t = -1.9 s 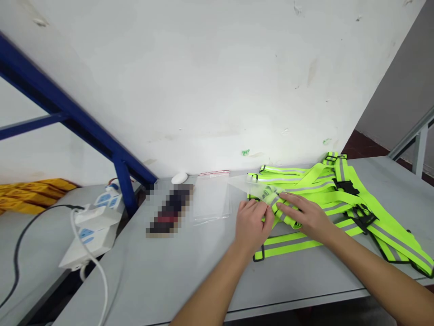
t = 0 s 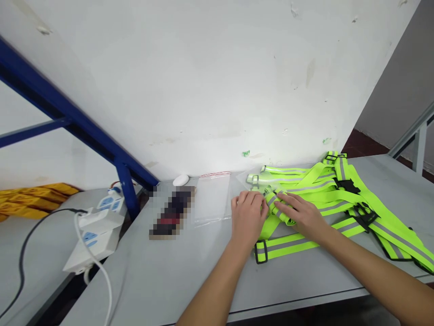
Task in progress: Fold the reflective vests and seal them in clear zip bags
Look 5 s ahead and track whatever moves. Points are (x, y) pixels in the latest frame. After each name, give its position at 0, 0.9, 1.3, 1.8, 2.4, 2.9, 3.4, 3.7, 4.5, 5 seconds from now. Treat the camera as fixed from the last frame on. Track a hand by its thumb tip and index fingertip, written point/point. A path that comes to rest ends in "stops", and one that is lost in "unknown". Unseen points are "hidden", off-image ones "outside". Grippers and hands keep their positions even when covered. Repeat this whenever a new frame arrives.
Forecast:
folded neon reflective vest: (278, 206) (270, 210) (274, 202) (274, 200) (277, 200) (275, 196) (275, 203) (274, 199) (274, 198) (271, 197)
clear zip bag: (254, 187) (257, 187) (259, 184) (264, 189) (272, 193) (274, 198) stops
left hand: (264, 201)/(266, 204) (257, 190)/(257, 186) (268, 192)/(277, 189) (279, 200)/(289, 195) (282, 208)/(288, 203) (289, 215)/(297, 222) (282, 231)/(290, 202) (271, 217)/(283, 211) (276, 216)/(287, 214) (277, 211)/(279, 217)
right hand: (291, 211)/(275, 205) (282, 217)/(271, 215) (285, 212)/(273, 209) (283, 224)/(277, 198) (285, 219)/(288, 202) (286, 206)/(293, 204) (294, 222)/(291, 220) (292, 225)/(295, 231) (302, 231)/(304, 233) (300, 222)/(295, 221)

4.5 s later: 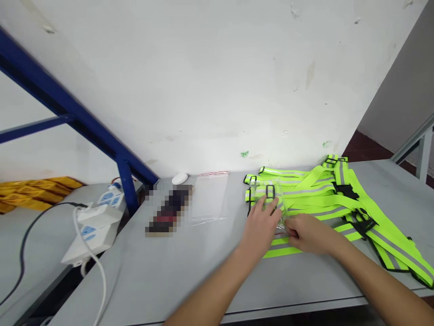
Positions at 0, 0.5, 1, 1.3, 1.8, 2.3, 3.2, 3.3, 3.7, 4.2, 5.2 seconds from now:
folded neon reflective vest: (270, 201) (266, 200) (268, 198) (264, 200) (272, 214) (268, 225) (269, 221) (269, 221) (270, 221) (271, 222) (271, 226)
clear zip bag: (271, 205) (269, 204) (270, 196) (264, 198) (270, 210) (267, 219) (268, 218) (269, 218) (270, 217) (271, 219) (271, 223)
left hand: (271, 219)/(282, 218) (272, 215)/(273, 221) (275, 223)/(276, 207) (253, 199)/(239, 178) (274, 211)/(266, 191) (260, 199)/(258, 191) (251, 195)/(256, 197) (251, 195)/(257, 198) (253, 197)/(257, 201) (260, 204)/(263, 201) (261, 206)/(264, 206)
right hand: (297, 236)/(298, 238) (295, 226)/(290, 225) (287, 207)/(284, 211) (278, 186)/(279, 190) (284, 184)/(283, 188) (274, 188)/(276, 193) (276, 190)/(282, 197) (277, 190)/(285, 198) (274, 194)/(280, 202) (270, 200)/(275, 206) (267, 205)/(271, 209)

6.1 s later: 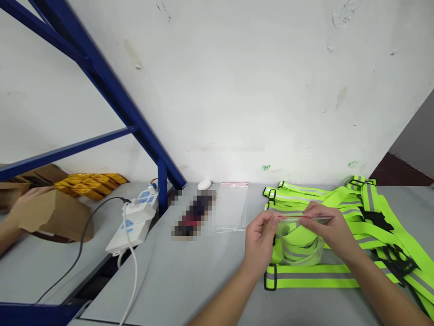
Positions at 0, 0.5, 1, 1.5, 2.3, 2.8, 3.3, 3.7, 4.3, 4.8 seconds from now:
folded neon reflective vest: (300, 244) (315, 225) (320, 190) (298, 189) (289, 188) (291, 187) (293, 184) stops
clear zip bag: (300, 240) (315, 221) (321, 190) (298, 189) (289, 188) (292, 187) (295, 186) stops
neon reflective strap vest with black buckle: (374, 239) (374, 239) (374, 239) (374, 239) (374, 239) (374, 239) (391, 252) (395, 248) (381, 250) (381, 248)
left hand: (278, 217)/(282, 220) (287, 187)/(298, 184) (323, 227)/(310, 204) (292, 186)/(296, 182) (306, 205)/(293, 185) (329, 204)/(323, 188) (383, 211)/(390, 201) (382, 230)/(402, 232) (386, 227)/(405, 226) (386, 226)/(402, 225)
right hand: (298, 219)/(302, 223) (330, 201)/(329, 206) (343, 186)/(337, 186) (303, 186)/(305, 173) (296, 198)/(293, 182) (368, 234)/(358, 222) (421, 286)/(424, 274) outside (432, 242)/(417, 248) (433, 241)/(421, 249)

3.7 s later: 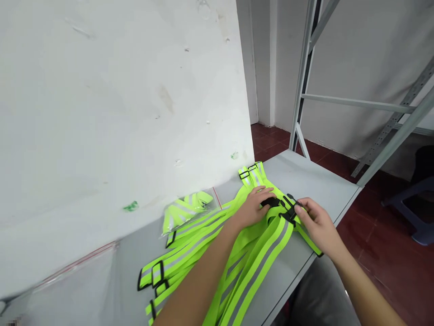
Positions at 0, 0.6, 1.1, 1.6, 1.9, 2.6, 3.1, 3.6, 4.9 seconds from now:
left hand: (268, 207)/(278, 199) (268, 204)/(276, 195) (267, 203)/(275, 195) (267, 204)/(276, 196) (269, 205)/(277, 198) (270, 208)/(281, 199) (278, 211)/(282, 197) (253, 175)/(251, 176) (254, 160)/(238, 151)
right hand: (294, 210)/(292, 213) (286, 201)/(285, 208) (287, 199)/(286, 207) (286, 201)/(285, 207) (284, 201)/(284, 207) (280, 199)/(283, 203) (313, 233)/(314, 219) (325, 242)/(326, 229) (316, 222)/(314, 223)

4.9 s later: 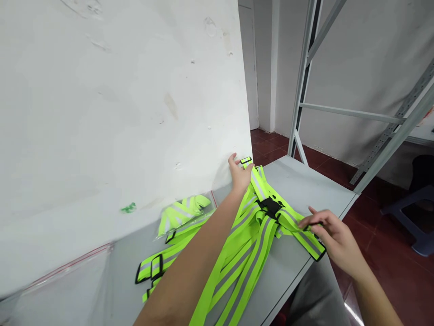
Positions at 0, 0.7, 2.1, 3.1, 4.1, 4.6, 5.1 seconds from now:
neon reflective strap vest with black buckle: (256, 231) (253, 238) (250, 243) (188, 299) outside (149, 321) (178, 291)
left hand: (252, 164)/(237, 155) (273, 182)/(268, 182) (264, 224)/(259, 199) (158, 279)/(166, 254) outside/(108, 300) outside (102, 276)/(90, 260)
right hand: (310, 226)/(309, 227) (268, 200)/(272, 203) (265, 216)/(267, 214) (213, 254)/(185, 251) outside/(116, 296) (119, 289)/(147, 264) (173, 250)/(183, 232)

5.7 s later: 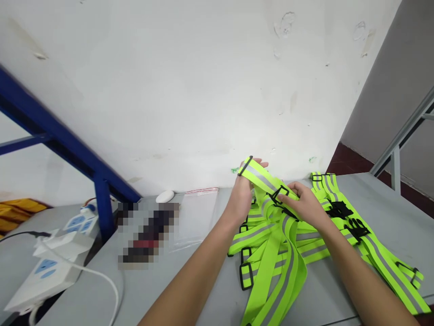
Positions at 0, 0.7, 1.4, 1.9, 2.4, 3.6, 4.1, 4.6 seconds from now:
neon reflective strap vest with black buckle: (278, 226) (284, 228) (291, 204) (274, 211) (256, 242) (260, 241) (260, 236) (260, 237)
left hand: (255, 168)/(259, 162) (282, 235)/(269, 197) (303, 212)/(305, 208) (235, 218)/(241, 199) (151, 283)/(156, 253) (315, 187)/(307, 194) (321, 251)/(330, 247) (323, 255)/(336, 251)
right hand: (279, 194)/(283, 194) (300, 184)/(297, 174) (303, 172)/(307, 158) (315, 187)/(315, 178) (294, 216)/(300, 201) (298, 213)/(303, 204) (309, 209)/(304, 207) unknown

